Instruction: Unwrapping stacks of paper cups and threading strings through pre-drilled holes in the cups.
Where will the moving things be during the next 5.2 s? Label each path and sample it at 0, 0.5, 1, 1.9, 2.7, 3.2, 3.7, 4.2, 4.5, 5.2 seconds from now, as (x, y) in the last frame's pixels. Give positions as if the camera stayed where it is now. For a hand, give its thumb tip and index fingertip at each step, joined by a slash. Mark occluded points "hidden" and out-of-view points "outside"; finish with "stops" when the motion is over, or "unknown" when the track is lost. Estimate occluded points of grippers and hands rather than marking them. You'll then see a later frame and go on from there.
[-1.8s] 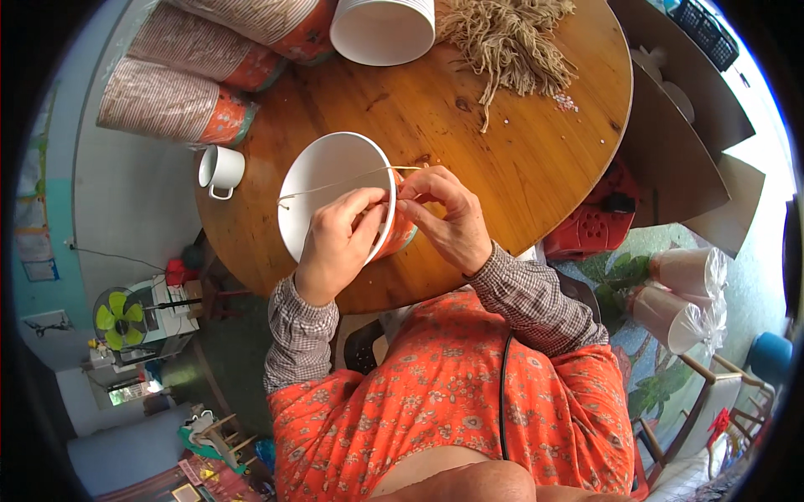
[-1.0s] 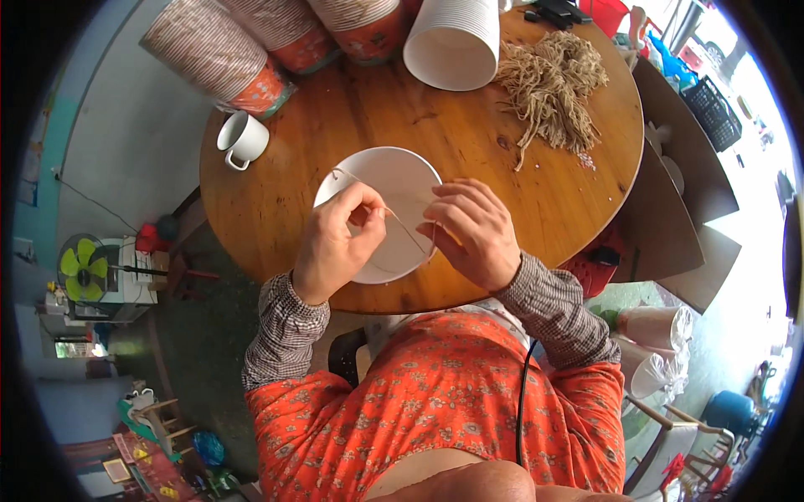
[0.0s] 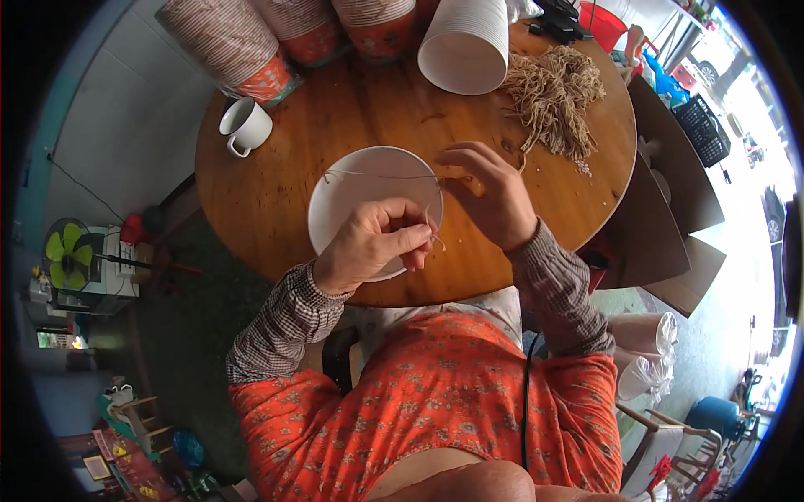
orange paper cup: (376, 212) (361, 198) (361, 198) (361, 198) (361, 198) (361, 198) (361, 198) (361, 198) (362, 184) (365, 180)
beige string: (400, 178) (386, 184) (423, 216) (359, 176) (359, 188) (348, 191) (346, 189) (376, 179) (380, 180) (383, 164)
left hand: (426, 228)/(431, 235) (430, 214)/(435, 221) (418, 224)/(419, 214) (379, 221)/(376, 208) (375, 229)/(379, 217) (376, 228)/(387, 228) (378, 212)/(394, 213) (391, 229)/(392, 222) (369, 213)/(371, 206) (386, 235)/(381, 230)
right hand: (449, 182)/(445, 170) (451, 238)/(451, 225) (458, 231)/(460, 221) (395, 233)/(397, 226) (399, 237)/(397, 227) (399, 232)/(396, 220) (405, 221)/(399, 207) (425, 195)/(426, 191) (413, 223)/(412, 214) (398, 213)/(387, 195)

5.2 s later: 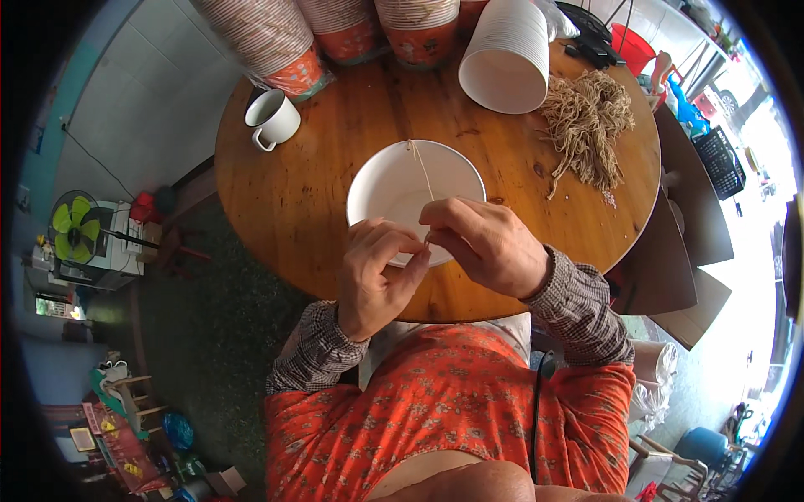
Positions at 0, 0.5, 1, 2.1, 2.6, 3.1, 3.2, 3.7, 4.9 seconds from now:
orange paper cup: (416, 203) (414, 187) (389, 139) (376, 75) (361, 62) stops
orange paper cup: hidden hidden hidden hidden (500, 80) (477, 86) (453, 91) (440, 141) (440, 141)
beige string: (427, 183) (479, 172) hidden hidden hidden hidden hidden hidden hidden
beige string: hidden hidden hidden hidden hidden hidden hidden (552, 151) (516, 198)
left hand: (421, 254)/(418, 250) (417, 252)/(417, 248) (379, 183)/(382, 173) (399, 122)/(400, 99) (456, 85)/(446, 76) (427, 93)/(423, 78) (389, 109)/(387, 88) (352, 188)/(319, 158) (466, 227)/(454, 234)
right hand: (439, 236)/(432, 218) (496, 166)/(496, 152) (503, 196)/(499, 182) (533, 110)/(542, 110) (529, 102)/(537, 104) (531, 100)/(530, 93) (549, 103)/(546, 103) (556, 139)/(557, 137) (469, 243)/(468, 230)

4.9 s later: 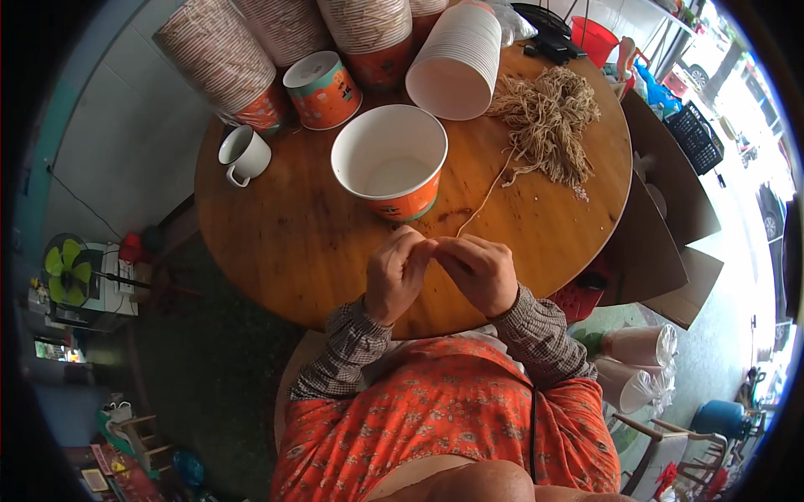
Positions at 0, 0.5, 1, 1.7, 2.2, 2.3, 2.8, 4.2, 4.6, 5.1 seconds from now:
orange paper cup: (391, 163) (391, 163) (391, 163) (389, 177) (399, 185) (399, 187) (402, 191) (405, 200) stops
beige string: (480, 207) (481, 210) (486, 204) (473, 221) (496, 200) (496, 202) (493, 204) (483, 246) (475, 237) (469, 229)
left hand: (433, 242)/(424, 250) (417, 255)/(414, 253) (424, 244)/(424, 240) (416, 221)/(410, 187) (410, 208)/(411, 183) (410, 212)/(412, 185) (429, 218)/(429, 201) (460, 189)/(462, 189) (464, 189)/(464, 185) (467, 193)/(468, 185)
right hand: (438, 258)/(435, 245) (429, 264)/(431, 255) (434, 252)/(438, 250) (476, 179)/(472, 179) (435, 208)/(435, 209) (432, 210)/(432, 211) (433, 213)/(435, 211) (490, 181)/(490, 178) (483, 191)/(478, 192) (482, 212)/(487, 205)

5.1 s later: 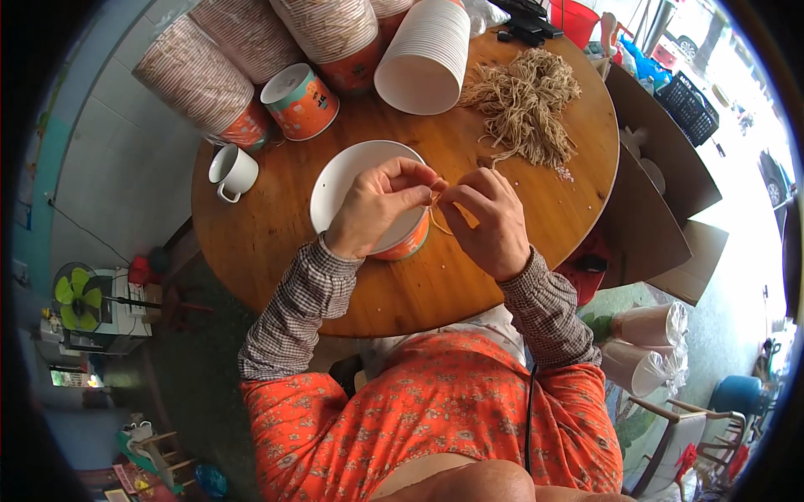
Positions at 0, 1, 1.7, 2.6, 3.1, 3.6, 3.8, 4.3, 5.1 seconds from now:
beige string: (436, 222) (436, 224) (435, 225) (437, 226) (441, 230) (443, 198) (444, 198) (464, 213) (477, 217)
left hand: (430, 187)/(432, 179) (427, 196)/(424, 191) (429, 200)/(430, 192) (419, 189)/(430, 195) (429, 202)/(431, 201) (415, 206)/(417, 205) (421, 203)/(424, 194) (441, 201)/(437, 192) (419, 219)/(411, 219)
right hand: (448, 204)/(451, 196) (441, 205)/(448, 200) (444, 204)/(447, 198) (437, 205)/(441, 192) (443, 196)/(446, 191) (462, 185)/(461, 186) (460, 187)/(459, 188) (460, 184)/(461, 172) (479, 121)/(483, 110)

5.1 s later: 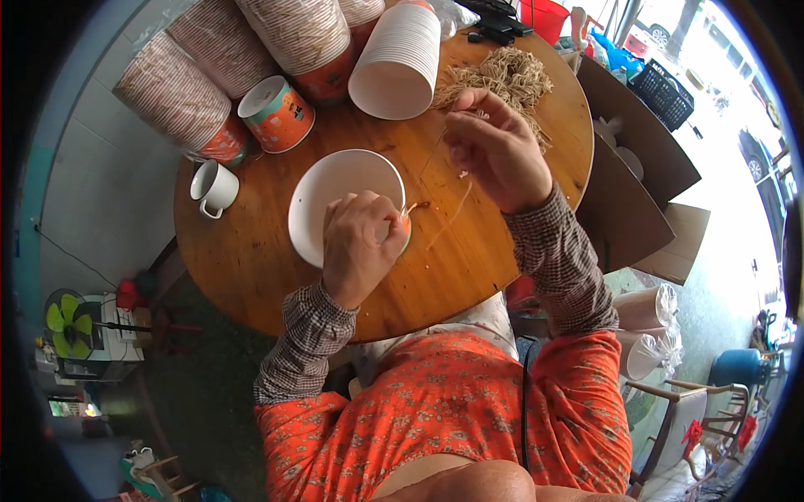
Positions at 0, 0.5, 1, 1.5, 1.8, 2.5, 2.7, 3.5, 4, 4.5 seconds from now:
orange paper cup: (349, 210) (360, 216) (348, 182) (343, 183) (343, 183) (343, 183) (343, 183) (352, 184) (372, 205) (375, 211)
beige string: (455, 213) (447, 225) (418, 217) (325, 236) (444, 185) (429, 216) (327, 235) (460, 161) (442, 213) (421, 224)
left hand: (399, 221)/(390, 221) (396, 260)/(396, 257) (303, 216)/(307, 197) (439, 210)/(449, 195) (426, 210)/(435, 193) (433, 215)/(406, 224) (424, 212)/(410, 217) (407, 192)/(399, 173) (423, 245)/(415, 216) (405, 244)/(407, 216)
right hand: (451, 119)/(454, 109) (490, 162)/(486, 154) (518, 208)/(510, 199) (452, 213)/(433, 212) (463, 208)/(454, 204) (435, 228)/(435, 220) (433, 228)/(432, 224) (473, 167)/(471, 166) (457, 218)/(450, 218) (432, 226)/(430, 224)

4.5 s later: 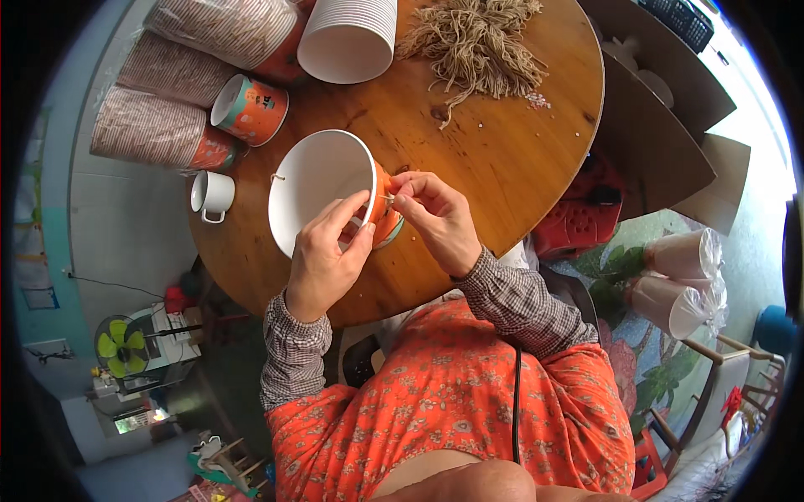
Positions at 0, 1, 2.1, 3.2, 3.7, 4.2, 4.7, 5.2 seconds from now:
orange paper cup: (335, 195) (330, 190) (328, 190) (315, 206) (299, 216) (300, 216) (288, 223) (280, 235)
beige string: (388, 198) (368, 198) (362, 199) (351, 194) (327, 191) (338, 213) (312, 207) (273, 235)
left hand: (369, 226)/(366, 195) (321, 212)/(324, 182) (361, 214)/(356, 175) (341, 195)/(342, 196) (301, 179)/(310, 175) (314, 183)/(318, 169) (292, 203)/(293, 194) (255, 216)/(261, 214)
right hand: (401, 198)/(400, 196) (383, 200)/(384, 204) (380, 201)/(381, 200) (359, 261)/(335, 246) (343, 177)/(339, 160) (335, 160)/(329, 146) (344, 199)/(344, 195) (309, 275)/(302, 261)

